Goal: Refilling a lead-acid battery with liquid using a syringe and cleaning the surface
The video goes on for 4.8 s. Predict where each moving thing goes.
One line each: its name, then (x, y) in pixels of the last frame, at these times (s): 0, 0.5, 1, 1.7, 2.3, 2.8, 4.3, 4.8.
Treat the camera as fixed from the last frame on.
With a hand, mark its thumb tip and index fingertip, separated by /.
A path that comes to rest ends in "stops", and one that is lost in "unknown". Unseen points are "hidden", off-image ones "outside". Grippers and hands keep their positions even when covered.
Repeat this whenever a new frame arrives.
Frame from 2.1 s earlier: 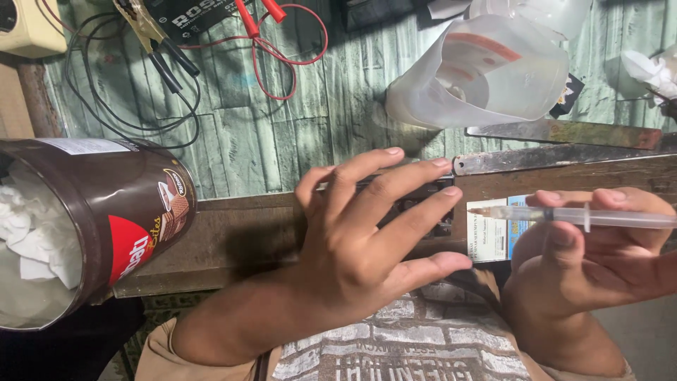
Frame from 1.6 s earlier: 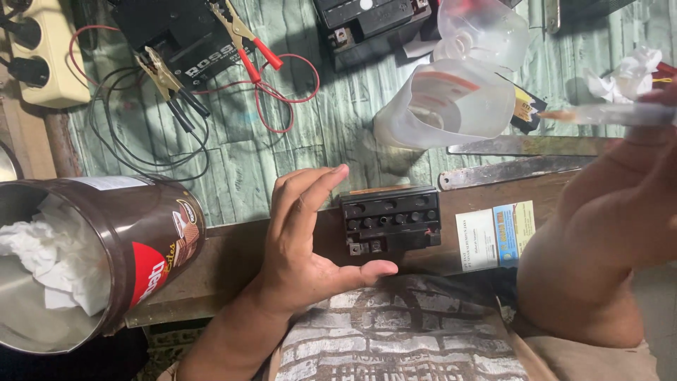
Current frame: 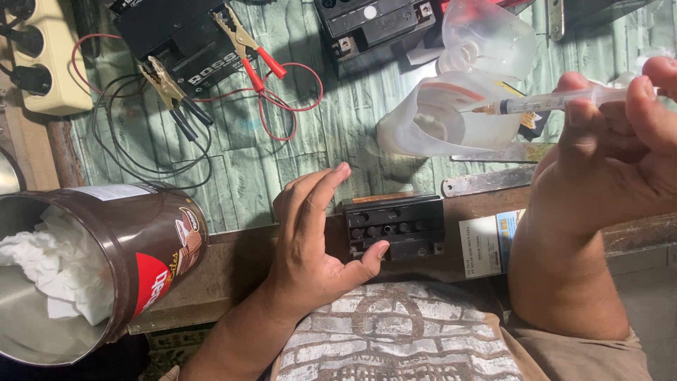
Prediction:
large clear syringe with orange needle hub: (553, 102) (573, 102) outside (581, 177) stops
thin syringe with blue needle hub: hidden hidden (655, 120) (655, 120) (670, 126) (548, 241) (437, 236) (435, 235)
left hand: (383, 239)/(344, 170) (384, 239)/(347, 171) (386, 243)/(345, 170) (386, 237)/(342, 161) (377, 232)/(341, 161) (433, 339)/(422, 329) (484, 310)/(486, 306) (351, 253)/(357, 238)
right hand: (582, 100)/(630, 96) (610, 107)/(660, 100) outside outside outside (574, 246)/(566, 230) (471, 244)/(458, 228) (475, 241)/(456, 227)

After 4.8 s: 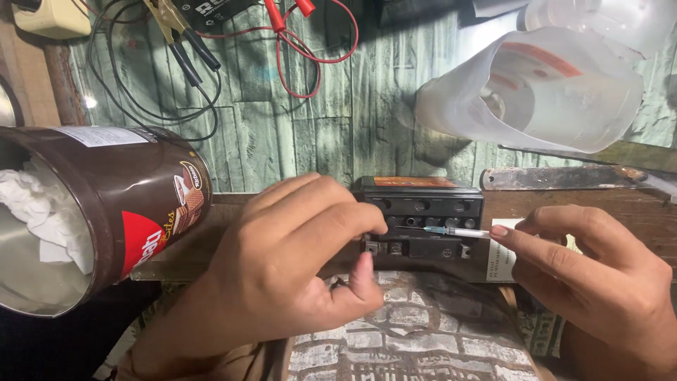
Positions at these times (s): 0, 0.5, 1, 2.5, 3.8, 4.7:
thin syringe with blue needle hub: (472, 233) (472, 232) (470, 232) (477, 240) (493, 242) (494, 243)
left hand: (372, 249)/(383, 233) (504, 335)/(507, 330) (433, 208)/(454, 208) (427, 173)/(479, 191) (480, 245)/(480, 243) (479, 246)/(475, 242)
right hand: (519, 248)/(500, 228) (512, 248)/(501, 233) (510, 248)/(498, 234) (516, 261)/(523, 254) (523, 267)/(538, 255) (540, 274)/(576, 253)

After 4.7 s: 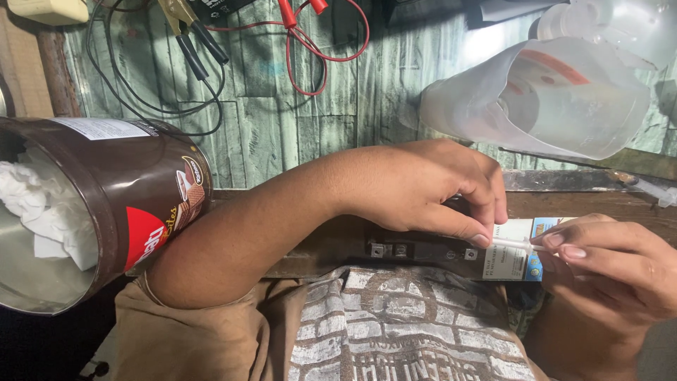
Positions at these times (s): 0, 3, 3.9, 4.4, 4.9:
thin syringe with blue needle hub: (497, 242) (505, 241) (508, 245) stops
left hand: (486, 245)/(480, 242) (496, 246)/(484, 240) (503, 249)/(499, 245) (502, 251)/(506, 249) (506, 252)/(504, 250)
right hand: (538, 272)/(574, 252) (616, 258)/(613, 266) (559, 269)/(606, 266) (588, 289)/(623, 269) (626, 267)/(588, 258)

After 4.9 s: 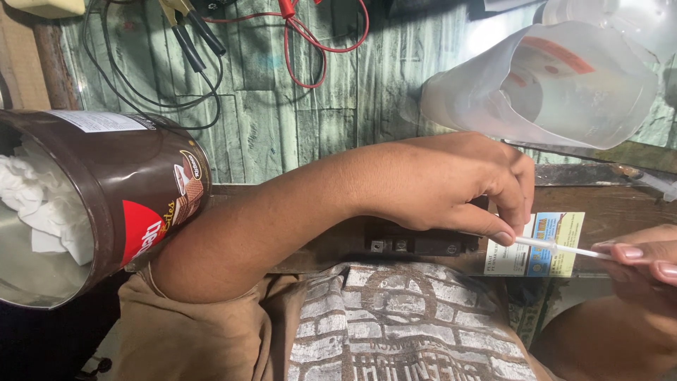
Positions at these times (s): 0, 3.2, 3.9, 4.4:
thin syringe with blue needle hub: (515, 239) (596, 232) (605, 194) (529, 237)
left hand: (512, 243)/(510, 242) (419, 282)/(396, 276) (378, 229)/(385, 212) (327, 184)/(339, 171)
right hand: (630, 261)/(592, 253) (675, 249)/(657, 234) (652, 216)/(670, 215) (623, 258)/(643, 303)

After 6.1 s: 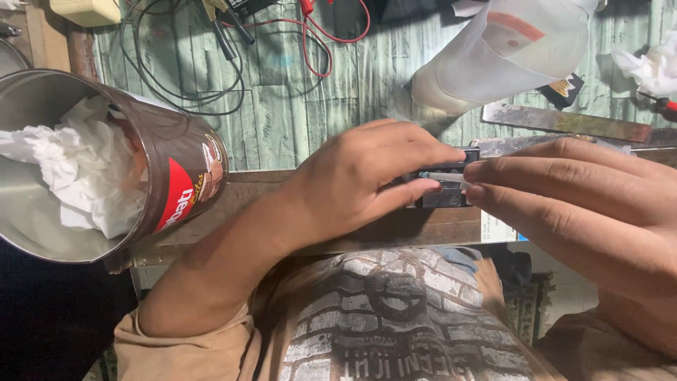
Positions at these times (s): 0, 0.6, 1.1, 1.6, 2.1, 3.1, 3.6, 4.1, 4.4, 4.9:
thin syringe with blue needle hub: (444, 178) (452, 180) (451, 181) (450, 180) (454, 180) (456, 178) stops
left hand: (436, 185)/(458, 157) (442, 189)/(462, 175) (440, 192)/(459, 173) (431, 180)/(454, 172) (436, 180)/(451, 179) (431, 176)/(447, 177) (428, 175)/(448, 176) (419, 172)/(447, 173) (420, 171)/(447, 174) (435, 177)/(451, 172)

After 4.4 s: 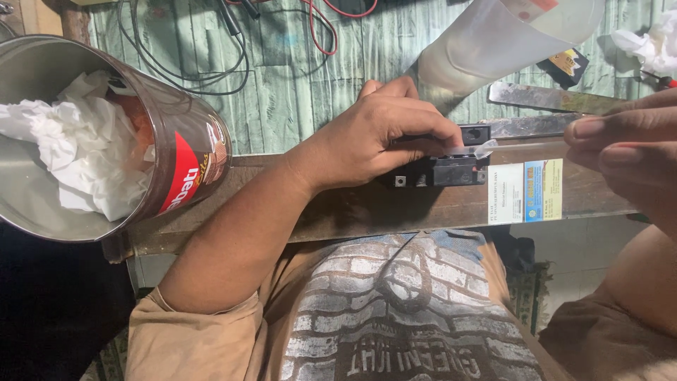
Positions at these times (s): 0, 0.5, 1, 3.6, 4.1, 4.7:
thin syringe with blue needle hub: (469, 150) (469, 150) (462, 152) hidden (559, 147) (536, 137)
left hand: (427, 149)/(455, 149) (443, 152)/(461, 146) (429, 107)/(454, 102) (398, 124)/(400, 122) (393, 107)/(363, 126) (399, 114)/(374, 131)
right hand: (608, 155)/(589, 127) (573, 150)/(598, 148) (464, 145)/(613, 144) unknown

